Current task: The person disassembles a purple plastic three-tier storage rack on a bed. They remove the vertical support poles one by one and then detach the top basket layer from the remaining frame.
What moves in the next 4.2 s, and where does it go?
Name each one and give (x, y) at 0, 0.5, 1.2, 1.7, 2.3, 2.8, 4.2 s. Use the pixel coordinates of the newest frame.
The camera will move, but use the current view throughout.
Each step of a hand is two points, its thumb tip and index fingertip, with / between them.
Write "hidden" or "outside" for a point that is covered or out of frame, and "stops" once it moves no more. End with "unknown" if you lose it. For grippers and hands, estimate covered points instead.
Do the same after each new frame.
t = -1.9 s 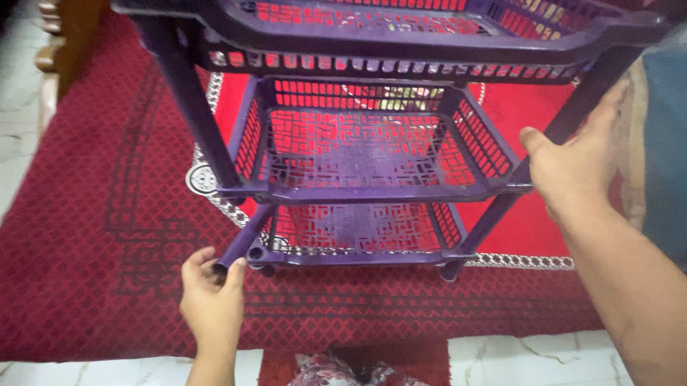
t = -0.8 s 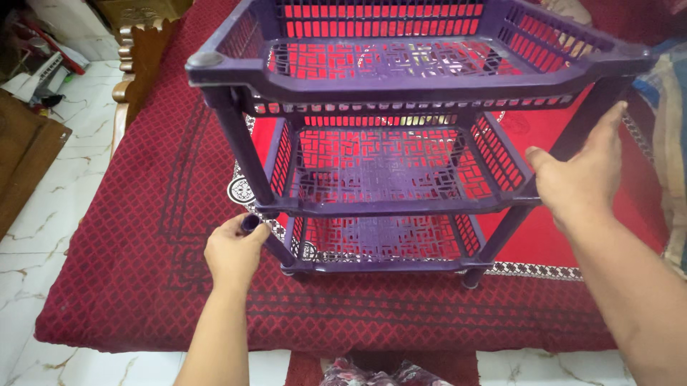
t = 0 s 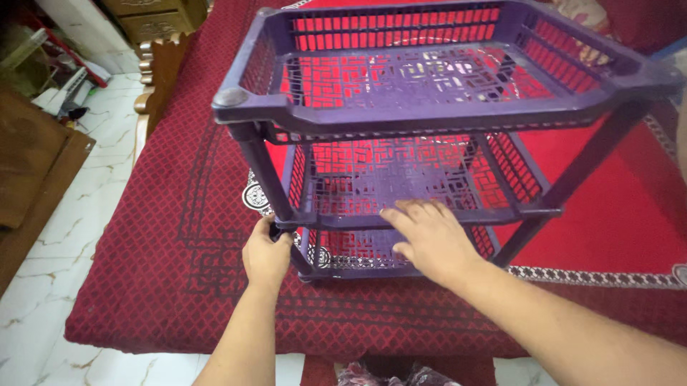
purple plastic support pole: (295, 255) (292, 257) (295, 254) (296, 249) (294, 251) (294, 252) (302, 231)
left hand: (291, 233)/(275, 217) (290, 237)/(280, 223) (303, 234)/(296, 221) (301, 231)/(292, 220) (301, 232)/(288, 219) (302, 236)/(285, 221) (275, 205)/(269, 192)
right hand: (395, 249)/(388, 212) (396, 233)/(385, 215) (394, 231)/(382, 212) (392, 232)/(376, 213) (390, 235)/(374, 215) (387, 228)/(376, 218) (532, 211)/(546, 182)

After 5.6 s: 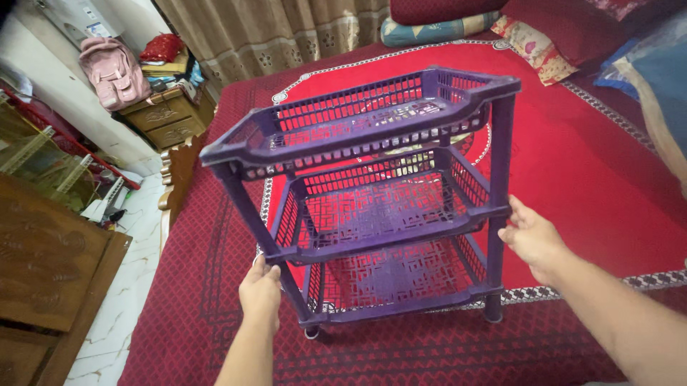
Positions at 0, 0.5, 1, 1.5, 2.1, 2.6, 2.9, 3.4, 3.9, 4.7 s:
purple three-tier plastic rack: (378, 198) (379, 213) (377, 218) (375, 221) (375, 221) (375, 221) (375, 221) (375, 221) (376, 214) (376, 214)
purple plastic support pole: (292, 291) (296, 314) (298, 317) (304, 318) stops
left hand: (279, 269)/(270, 251) (278, 303)/(266, 288) (285, 305)/(273, 291) (276, 308)/(275, 293) (255, 359)/(258, 332) (246, 373)/(284, 361) (267, 358)/(309, 343) (263, 264)/(215, 230) (216, 191)/(179, 179) (248, 221)/(222, 209)
right hand: (502, 234)/(514, 198) (514, 269)/(521, 232) (513, 274)/(523, 237) (527, 275)/(537, 244) (499, 350)/(512, 305) (449, 385)/(461, 324) (435, 375)/(447, 310) (469, 252)/(499, 192) (515, 150)/(522, 92) (506, 155)/(495, 105)

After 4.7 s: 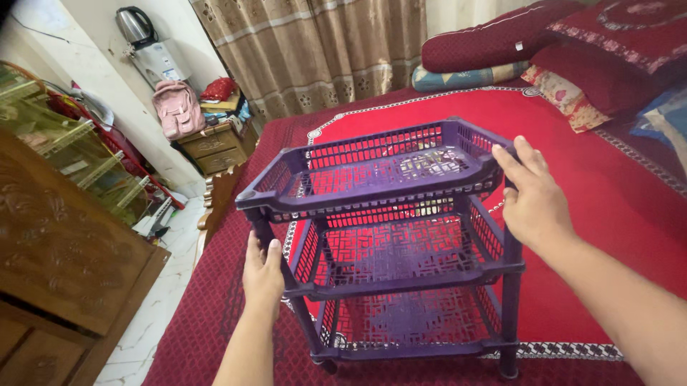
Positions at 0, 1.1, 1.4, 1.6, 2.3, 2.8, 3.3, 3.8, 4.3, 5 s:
purple three-tier plastic rack: (392, 241) (395, 243) (394, 247) (395, 248) (397, 256) (394, 255) (409, 248) (406, 248) (403, 237) (408, 235)
left hand: (275, 240)/(255, 228) (283, 279)/(251, 265) (289, 294)/(256, 288) (289, 294)/(259, 287) (288, 298)/(257, 293) (282, 312)/(251, 307) (282, 296)/(253, 282) (281, 295)/(257, 274) (283, 259)/(261, 230) (297, 250)/(274, 218)
right hand: (510, 191)/(496, 146) (509, 240)/(516, 213) (519, 256)/(527, 230) (520, 262)/(533, 236) (518, 277)/(534, 254) (514, 293)/(529, 273) (525, 292)/(541, 274) (525, 284)/(546, 261) (512, 239)/(530, 215) (425, 306)/(419, 268)

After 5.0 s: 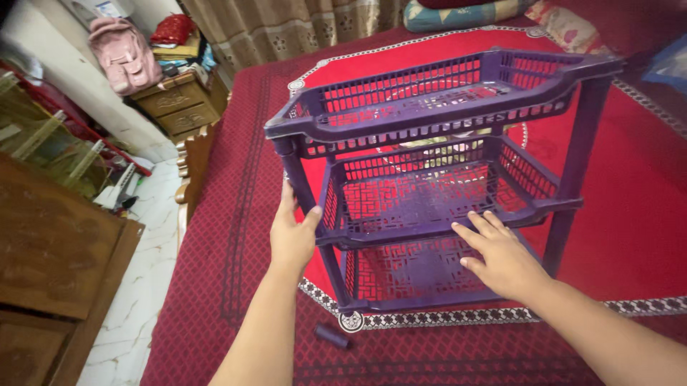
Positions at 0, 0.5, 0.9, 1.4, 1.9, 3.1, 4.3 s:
purple three-tier plastic rack: (429, 188) (424, 179) (423, 172) (439, 192) (438, 203) (445, 212) (460, 212)
left hand: (319, 210)/(287, 175) (332, 231)/(309, 201) (330, 220)/(314, 198) (334, 197)/(331, 183) (340, 197)/(338, 186) (506, 264)/(499, 239) (544, 283)/(547, 266)
right hand: (463, 262)/(453, 222) (505, 220)/(535, 182) (536, 204)/(557, 179) (570, 188)/(575, 167) (566, 193)/(574, 171) (642, 279)/(611, 296) (669, 316)/(628, 315)

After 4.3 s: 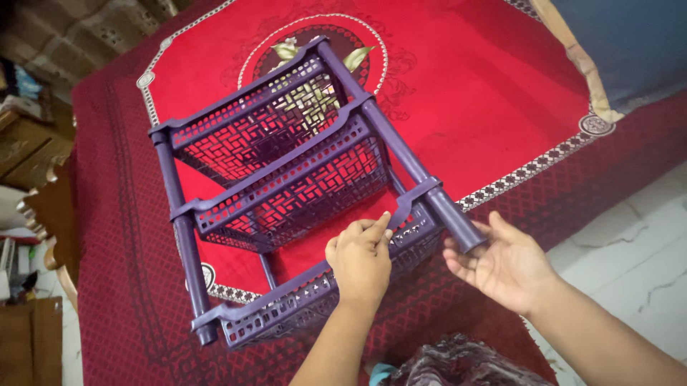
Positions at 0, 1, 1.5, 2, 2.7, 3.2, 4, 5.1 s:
left hand: (389, 232)/(388, 214) (390, 230)/(390, 215) (387, 235)/(391, 215) (394, 233)/(390, 215) (386, 223)/(387, 212) (403, 240)/(401, 206) (409, 237)/(405, 207) (412, 235)/(405, 207)
right hand: (487, 218)/(464, 226) (477, 224)/(473, 218) (487, 220)/(481, 217) (481, 221)/(471, 223) (488, 215)/(462, 226) (465, 233)/(479, 218) (466, 228)/(475, 217) (463, 225)/(474, 216)

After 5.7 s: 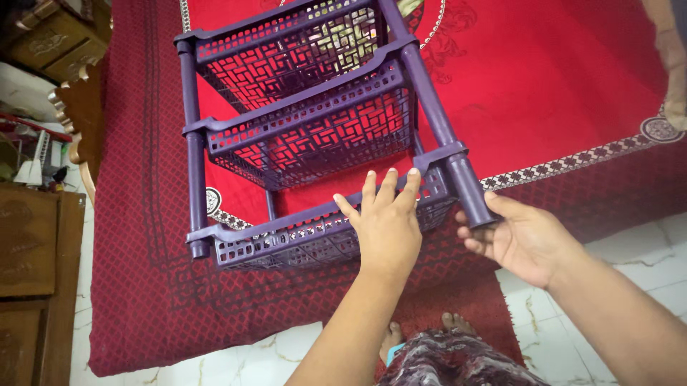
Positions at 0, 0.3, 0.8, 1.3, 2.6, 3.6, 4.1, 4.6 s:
purple three-tier plastic rack: (313, 131) (311, 131) (312, 129) (314, 128) (306, 136) (392, 106) (401, 107) (308, 128)
left hand: (410, 204)/(413, 171) (409, 204)/(411, 172) (410, 201)/(411, 172) (408, 203)/(410, 173) (413, 198)/(413, 165) (265, 32)/outside outside (433, 144)/(402, 113)
right hand: (490, 191)/(467, 200) (467, 201)/(480, 198) (485, 190)/(463, 204) (492, 194)/(469, 201) (501, 186)/(481, 196) (481, 194)/(474, 199) (484, 190)/(477, 198) (497, 182)/(468, 202)

